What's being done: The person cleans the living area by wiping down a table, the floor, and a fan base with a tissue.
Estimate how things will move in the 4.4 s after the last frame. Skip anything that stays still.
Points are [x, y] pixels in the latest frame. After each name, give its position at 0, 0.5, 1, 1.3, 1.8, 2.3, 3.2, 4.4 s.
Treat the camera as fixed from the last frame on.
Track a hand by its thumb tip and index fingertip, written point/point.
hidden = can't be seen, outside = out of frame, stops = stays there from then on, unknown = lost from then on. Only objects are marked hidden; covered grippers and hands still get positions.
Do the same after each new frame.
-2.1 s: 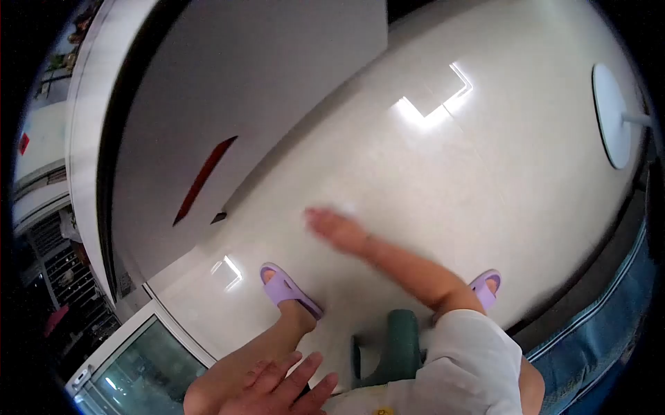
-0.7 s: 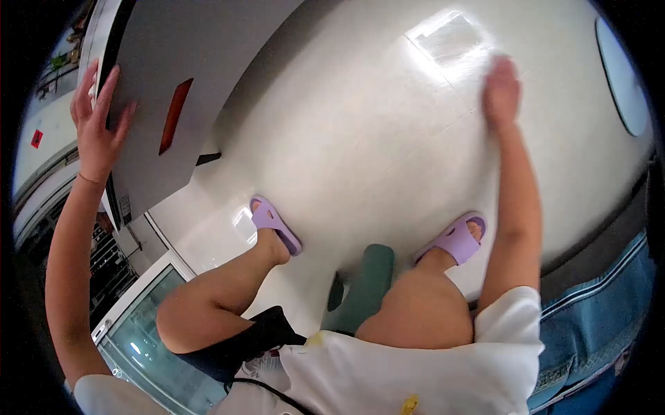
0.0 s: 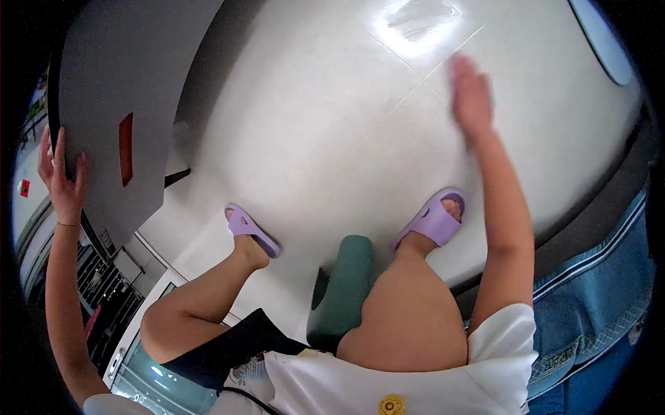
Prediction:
crumpled white tissue: [463, 64] [408, 167] [443, 133] [465, 71] [356, 197] [480, 104] [308, 247] [274, 179]
left hand: [75, 151]/[64, 129] [65, 153]/[53, 130] [68, 151]/[59, 129] [68, 152]/[60, 130] [74, 156]/[62, 133] [243, 218]/[256, 224] [226, 204]/[240, 206] [207, 201]/[236, 209]
right hand: [462, 80]/[456, 60] [406, 193]/[390, 184] [427, 154]/[415, 137] [463, 89]/[457, 71] [356, 219]/[351, 216] [486, 104]/[484, 95] [317, 249]/[318, 249] [286, 187]/[276, 183]

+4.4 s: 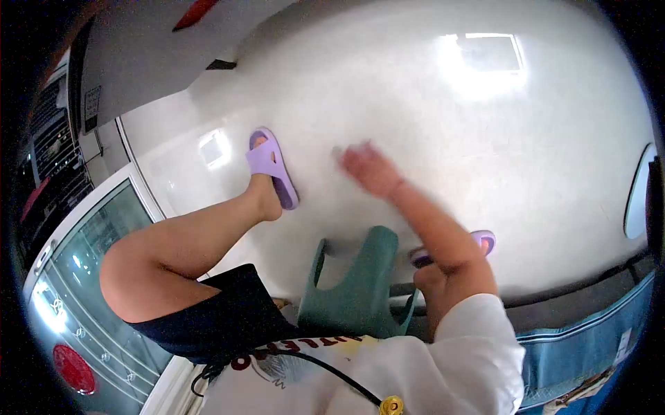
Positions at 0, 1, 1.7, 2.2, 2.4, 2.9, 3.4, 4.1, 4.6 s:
crumpled white tissue: [345, 154] hidden [533, 206] [402, 282] [421, 262] [487, 180] [379, 223] [366, 185] [574, 188]
left hand: [260, 142]/[281, 164] [271, 169]/[291, 178] [279, 187]/[287, 183] [270, 215]/[285, 204] [262, 188]/[292, 186] [287, 219]/[288, 202] [290, 214]/[290, 205] [292, 224]/[294, 212] unknown
right hand: [355, 171]/[344, 159] [388, 299]/[383, 296] [517, 220]/[530, 205] [407, 283]/[414, 282] [403, 288]/[408, 288] [482, 195]/[497, 181] [393, 232]/[390, 215] [372, 199]/[370, 183] [568, 193]/[579, 181]

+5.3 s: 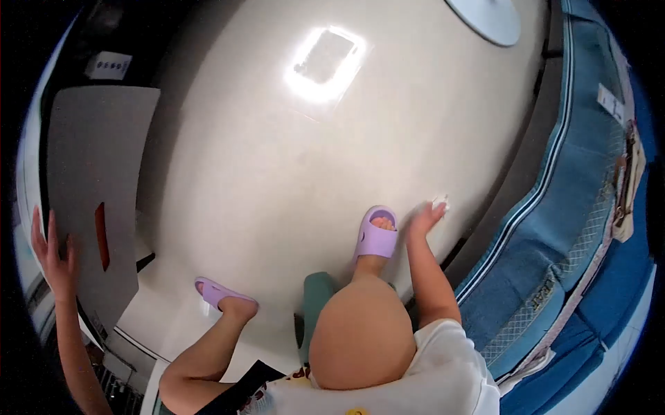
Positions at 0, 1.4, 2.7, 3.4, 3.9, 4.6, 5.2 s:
crumpled white tissue: [441, 202] [397, 61] hidden [467, 77] [470, 121] [362, 47] [449, 191]
left hand: [58, 232]/[51, 208] [55, 237]/[46, 215] [72, 254]/[62, 234] [70, 248]/[62, 221] [50, 244]/[40, 214] unknown
right hand: [426, 197]/[439, 194] [393, 78]/[400, 62] [487, 200]/[484, 199] [454, 80]/[464, 72] [468, 129]/[471, 118] [359, 65]/[359, 47] [431, 178]/[448, 180]

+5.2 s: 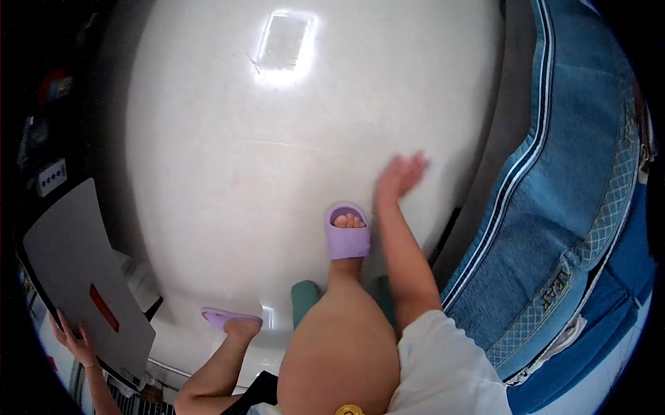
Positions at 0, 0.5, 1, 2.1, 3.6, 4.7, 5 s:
crumpled white tissue: [422, 164] [259, 52] hidden outside outside outside outside
left hand: [72, 322]/[59, 312] [75, 328]/[59, 313] [86, 296]/[75, 276] unknown
right hand: [395, 155]/[418, 150] [266, 72]/[253, 50] [470, 129]/[476, 128] outside outside outside outside

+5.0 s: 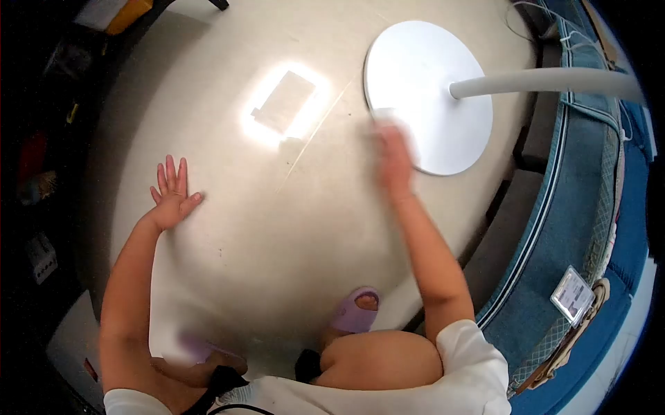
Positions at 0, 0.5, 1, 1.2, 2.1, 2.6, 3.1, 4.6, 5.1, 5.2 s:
crumpled white tissue: [382, 120] [380, 83] [440, 48] [372, 65] [429, 49] [440, 123] [424, 93] [376, 139] [434, 132] [412, 115]
right hand: [388, 147]/[383, 129] [363, 105]/[372, 85] [419, 55]/[425, 47] [376, 84]/[366, 74] [400, 48]/[422, 41] [425, 146]/[434, 120] [396, 109]/[411, 89] [385, 147]/[376, 126] [430, 135]/[437, 125] [401, 138]/[410, 120]

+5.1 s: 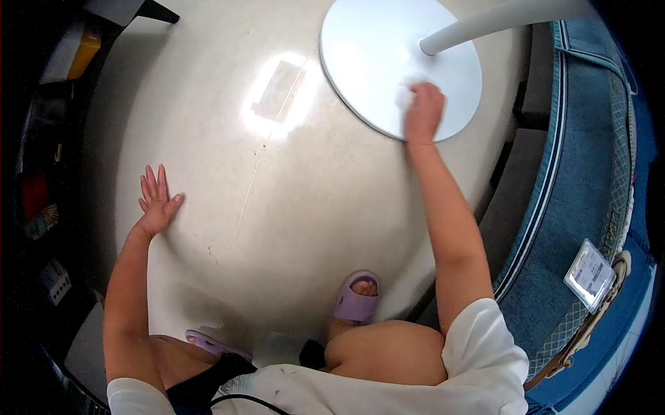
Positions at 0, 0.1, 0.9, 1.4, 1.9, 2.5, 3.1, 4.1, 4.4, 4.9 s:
crumpled white tissue: [412, 93] [380, 78] [465, 68] [396, 22] [462, 71] [426, 10] [284, 85] [335, 129] [223, 159] [367, 174]
right hand: [408, 98]/[414, 85] [370, 105]/[377, 84] [448, 85]/[460, 68] [413, 8]/[394, 13] [442, 81]/[455, 64] outside/[429, 2] [317, 91]/[295, 81] [336, 144]/[324, 124] [238, 190]/[225, 166] [363, 190]/[370, 174]

